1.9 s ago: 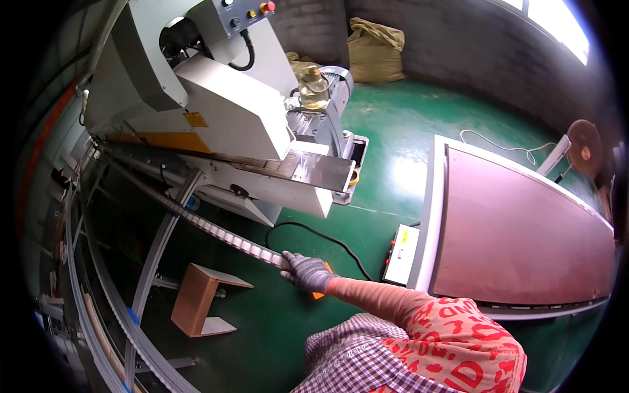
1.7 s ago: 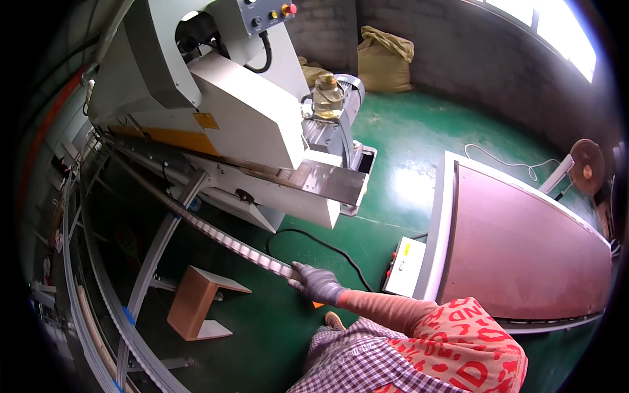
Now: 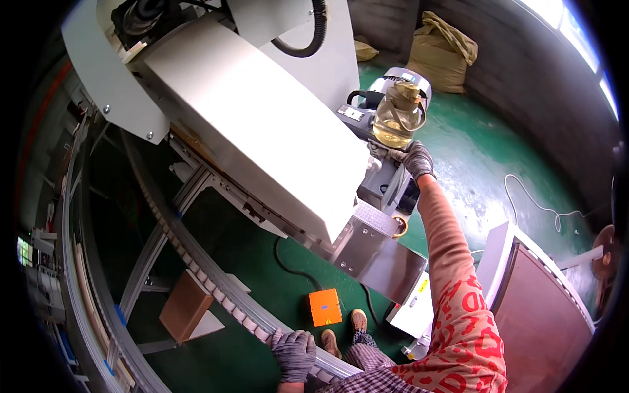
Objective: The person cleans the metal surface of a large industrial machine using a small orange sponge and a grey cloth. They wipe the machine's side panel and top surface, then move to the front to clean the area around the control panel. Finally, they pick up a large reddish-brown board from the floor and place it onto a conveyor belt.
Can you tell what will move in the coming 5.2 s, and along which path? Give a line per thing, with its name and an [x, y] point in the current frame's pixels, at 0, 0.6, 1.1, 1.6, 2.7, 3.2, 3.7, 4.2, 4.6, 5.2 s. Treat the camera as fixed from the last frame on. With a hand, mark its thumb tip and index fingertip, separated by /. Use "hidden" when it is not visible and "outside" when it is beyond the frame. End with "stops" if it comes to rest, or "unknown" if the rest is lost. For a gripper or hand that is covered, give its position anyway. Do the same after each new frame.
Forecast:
thin metal scraper blade: hidden hidden hidden hidden [391, 156] [429, 174] [368, 313] [371, 305] [374, 300] [362, 301]
left hand: [312, 337]/[307, 336] [308, 339]/[303, 337] [306, 340]/[302, 339] [306, 339]/[300, 337] [303, 340]/[298, 338] [305, 334]/[299, 330] [373, 318]/[381, 312] [376, 318]/[383, 317] [377, 317]/[380, 317] [368, 315]/[373, 315]
right hand: [392, 153]/[406, 152] [390, 152]/[405, 149] [384, 162]/[386, 150] [356, 139]/[370, 152] [402, 165]/[409, 163] [439, 189]/[440, 190] [389, 346]/[388, 335] [381, 345]/[392, 314] [388, 326]/[390, 296] [397, 312]/[403, 296]

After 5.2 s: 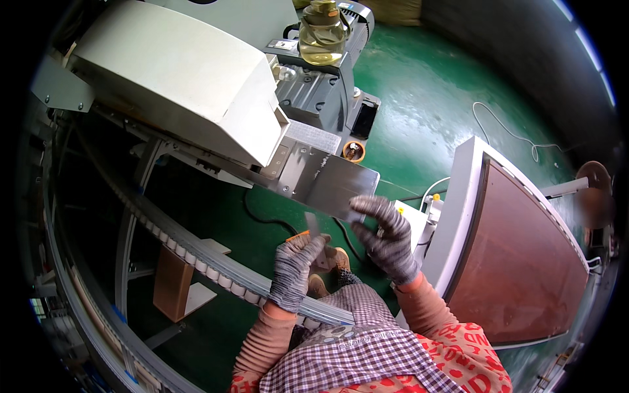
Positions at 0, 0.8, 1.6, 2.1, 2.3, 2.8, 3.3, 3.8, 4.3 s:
thin metal scraper blade: [313, 225] [329, 191] [322, 183] [321, 178] [324, 181] [327, 177] [325, 169] [329, 165] [331, 166]
left hand: [322, 240]/[329, 240] [322, 198]/[344, 199] [306, 212]/[308, 208] [297, 211]/[299, 206] stops
right hand: [349, 231]/[350, 210] [348, 219]/[339, 198] [346, 197]/[329, 179] [344, 192]/[329, 176] [346, 195]/[332, 179] [350, 188]/[334, 174] [350, 181]/[334, 168] [352, 178]/[339, 166] [352, 177]/[341, 165]

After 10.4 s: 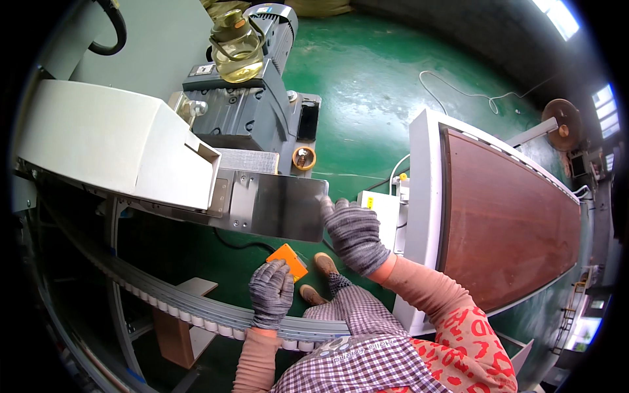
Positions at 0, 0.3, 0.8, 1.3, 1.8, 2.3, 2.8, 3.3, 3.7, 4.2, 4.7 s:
thin metal scraper blade: [321, 198] [322, 194] [326, 190] [325, 191] [326, 193] [325, 184] [347, 203] [321, 186] [343, 195] [326, 187] [326, 186]
right hand: [340, 219]/[330, 197] [340, 215]/[332, 196] [345, 213]/[337, 196] [343, 213]/[337, 200] [345, 212]/[337, 200] [345, 201]/[336, 187] [355, 217]/[349, 209] [342, 202]/[332, 187] [357, 209]/[348, 196] [350, 203]/[336, 188] [351, 201]/[334, 185]

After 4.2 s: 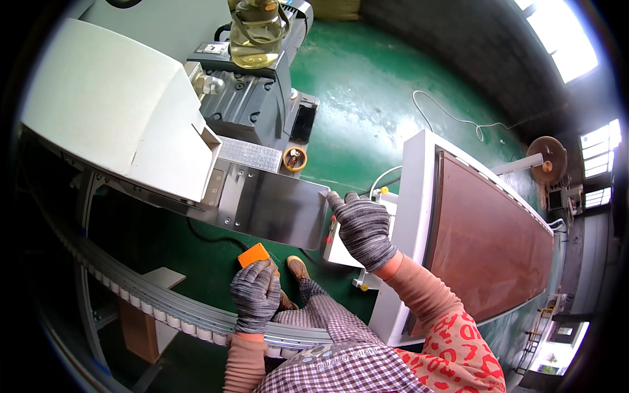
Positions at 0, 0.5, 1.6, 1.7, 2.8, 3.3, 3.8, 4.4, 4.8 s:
thin metal scraper blade: [325, 194] [326, 192] [327, 191] [327, 192] [305, 191] [327, 209] [315, 226] [320, 207] [320, 210]
right hand: [348, 213]/[335, 196] [348, 210]/[334, 192] [351, 208]/[335, 194] [351, 207]/[335, 193] [329, 201]/[315, 187] [349, 228]/[338, 209] [332, 247]/[328, 223] [335, 228]/[332, 209] [337, 230]/[331, 207]

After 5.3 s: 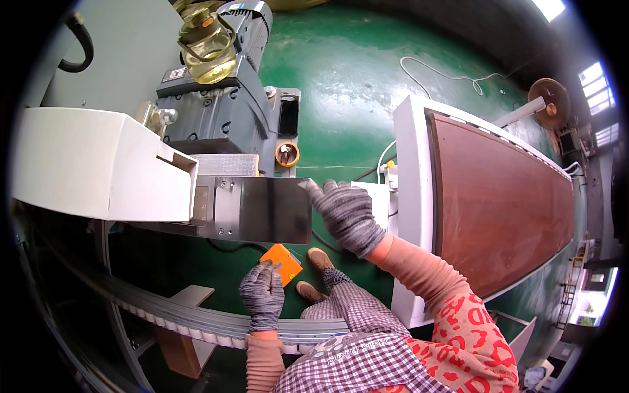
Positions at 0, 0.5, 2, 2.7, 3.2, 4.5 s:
thin metal scraper blade: [304, 184] [303, 181] hidden [221, 211] [223, 210] [224, 195]
left hand: [273, 271]/[272, 268] [276, 271]/[274, 268] [367, 289]/[361, 276] [290, 268]/[287, 267] [291, 268]/[284, 269] [288, 266]/[282, 265]
right hand: [327, 200]/[312, 182] [329, 196]/[314, 180] [362, 201]/[352, 189] [241, 214]/[229, 207] [244, 209]/[233, 204] [245, 197]/[233, 193]

